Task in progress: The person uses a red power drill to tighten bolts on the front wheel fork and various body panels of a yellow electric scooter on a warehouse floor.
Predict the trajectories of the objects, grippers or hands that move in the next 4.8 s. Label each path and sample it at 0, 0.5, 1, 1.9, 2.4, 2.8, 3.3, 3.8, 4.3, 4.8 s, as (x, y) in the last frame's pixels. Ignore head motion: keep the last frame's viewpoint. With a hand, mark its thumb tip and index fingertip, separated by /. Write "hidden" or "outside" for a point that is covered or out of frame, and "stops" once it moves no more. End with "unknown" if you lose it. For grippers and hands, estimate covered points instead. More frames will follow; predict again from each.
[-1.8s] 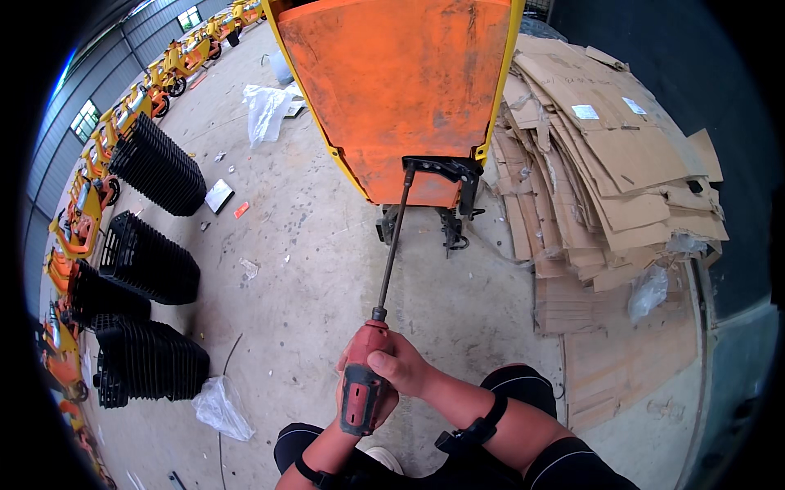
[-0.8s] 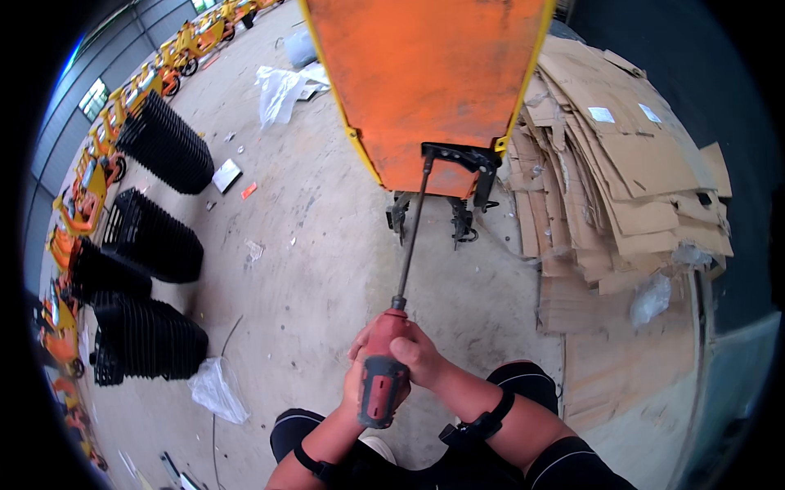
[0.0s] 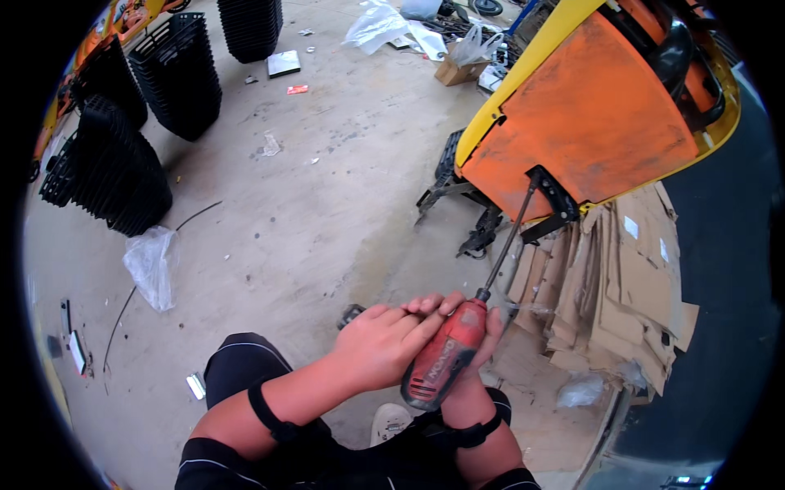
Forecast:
red power drill with long bit: (448, 352) (449, 359) (444, 366) (437, 352) (431, 351) (430, 347) (439, 352) stops
left hand: (415, 344)/(437, 317) (418, 357)/(438, 321) (423, 370)/(437, 327) (411, 353)/(431, 319) (406, 353)/(425, 321) (405, 350)/(423, 315) (402, 340)/(429, 319) (423, 366)/(426, 327) (412, 354)/(421, 322) (410, 358)/(409, 332)
right hand: (499, 308)/(447, 313) (503, 319)/(448, 319) (499, 336)/(441, 327) (485, 322)/(442, 314) (484, 317)/(438, 313) (478, 314)/(434, 311) (490, 312)/(461, 318) (495, 288)/(452, 290) (493, 297)/(449, 310) (483, 294)/(452, 307)

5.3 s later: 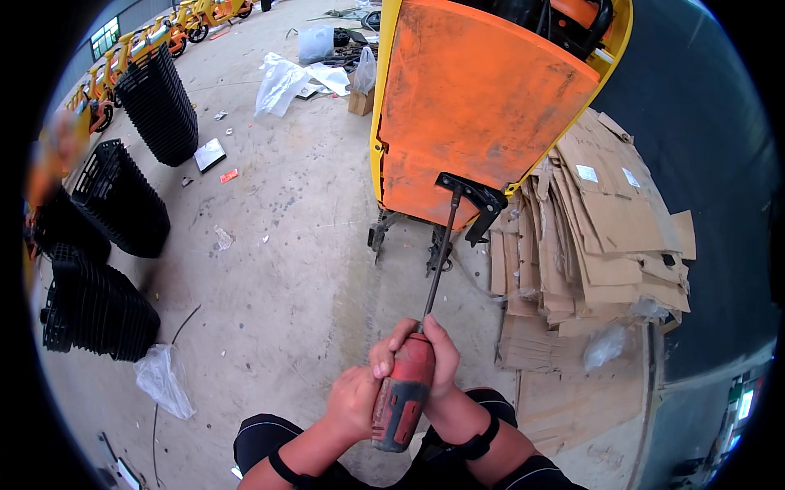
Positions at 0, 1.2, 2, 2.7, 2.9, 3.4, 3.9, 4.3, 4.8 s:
red power drill with long bit: (405, 388) (404, 389) (404, 390) (404, 390) (400, 389) (400, 385) (356, 367) (383, 383) (382, 383)
left hand: (393, 397)/(382, 375) (389, 395)/(384, 367) (393, 397)/(384, 356) (386, 396)/(382, 351) (385, 396)/(379, 350) (385, 396)/(381, 348) (386, 389)/(388, 366) (407, 404)/(373, 350) (371, 461)/(387, 366)
right hand: (432, 316)/(397, 345) (435, 313)/(399, 343) (431, 314)/(405, 338) (432, 312)/(402, 335) (431, 309)/(399, 333) (434, 311)/(399, 329) (395, 357)/(375, 337) (373, 423)/(369, 379) (361, 405)/(384, 367)

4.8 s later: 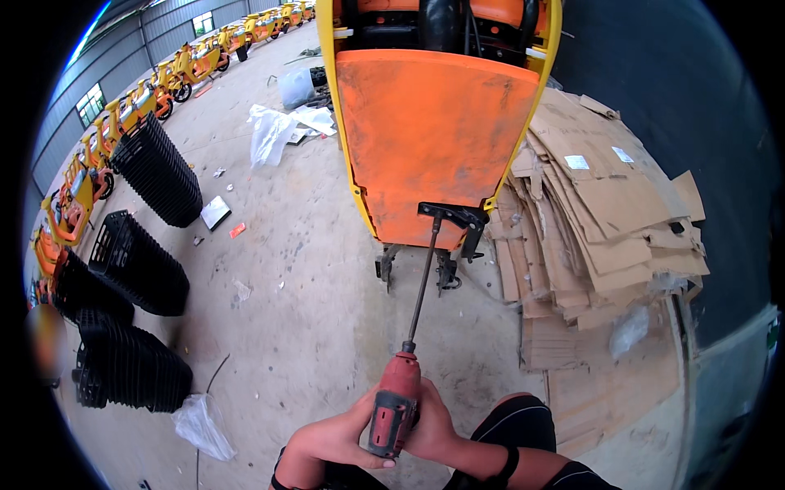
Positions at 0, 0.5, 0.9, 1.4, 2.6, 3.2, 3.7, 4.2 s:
red power drill with long bit: (396, 402) (407, 404) (407, 404) (410, 406) (411, 407) (411, 406) (414, 406) (419, 405)
left hand: (391, 473)/(398, 387) (417, 471)/(399, 392) (412, 469)/(392, 398) (381, 432)/(375, 401) (371, 419)/(371, 405) (387, 453)/(392, 411) (390, 452)/(393, 409) (393, 454)/(395, 411)
right hand: (381, 424)/(398, 388) (384, 432)/(394, 400) (381, 434)/(387, 403) (389, 422)/(383, 413) (381, 428)/(390, 421) (385, 438)/(388, 421) (387, 433)/(386, 416) (402, 416)/(385, 409)

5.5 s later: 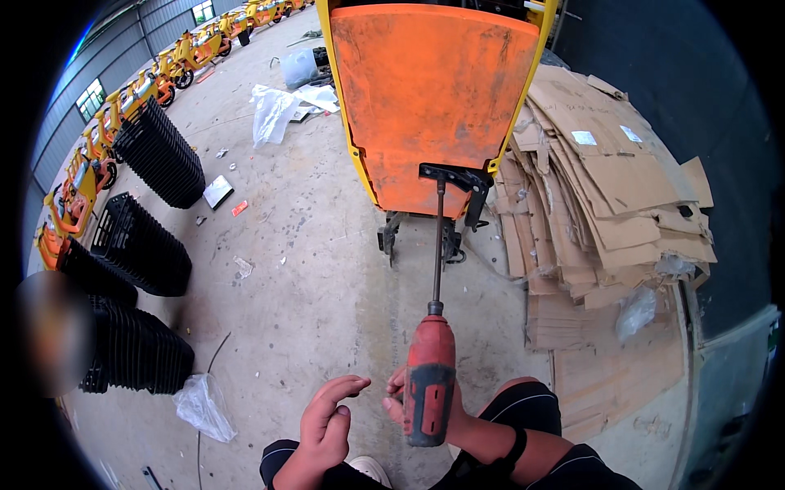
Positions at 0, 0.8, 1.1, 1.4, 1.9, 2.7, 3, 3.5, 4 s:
red power drill with long bit: (430, 377) (438, 378) (440, 378) (441, 378) (441, 378) (438, 376) (446, 375) (447, 372) (429, 378)
left hand: (343, 410)/(360, 385) (339, 413)/(360, 393) (339, 415)/(359, 395) (340, 415)/(360, 395) (339, 414)/(360, 394) (347, 406)/(369, 387) (344, 407)/(367, 390) (355, 403)/(367, 388) (360, 406)/(368, 391)
right hand: (400, 387)/(400, 379) (405, 387)/(405, 377) (407, 393)/(393, 389) (415, 387)/(401, 387) (397, 405)/(398, 392) (409, 385)/(402, 386) (392, 400)/(401, 379) (433, 377)/(416, 374) (421, 395)/(411, 377)

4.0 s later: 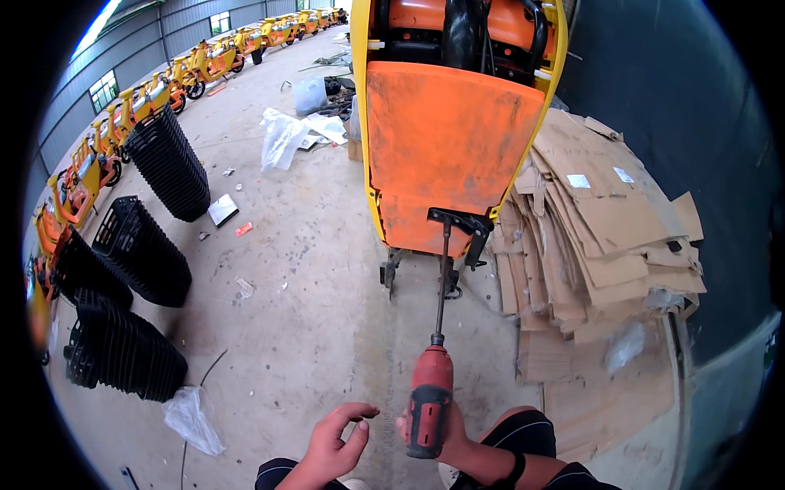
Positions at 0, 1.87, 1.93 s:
red power drill with long bit: (430, 399) (414, 404) (415, 405)
left hand: (365, 424)/(372, 410) (348, 420)/(355, 410) (347, 420)/(354, 410)
right hand: (423, 414)/(413, 398) (414, 398)/(397, 402) (424, 394)/(398, 403)

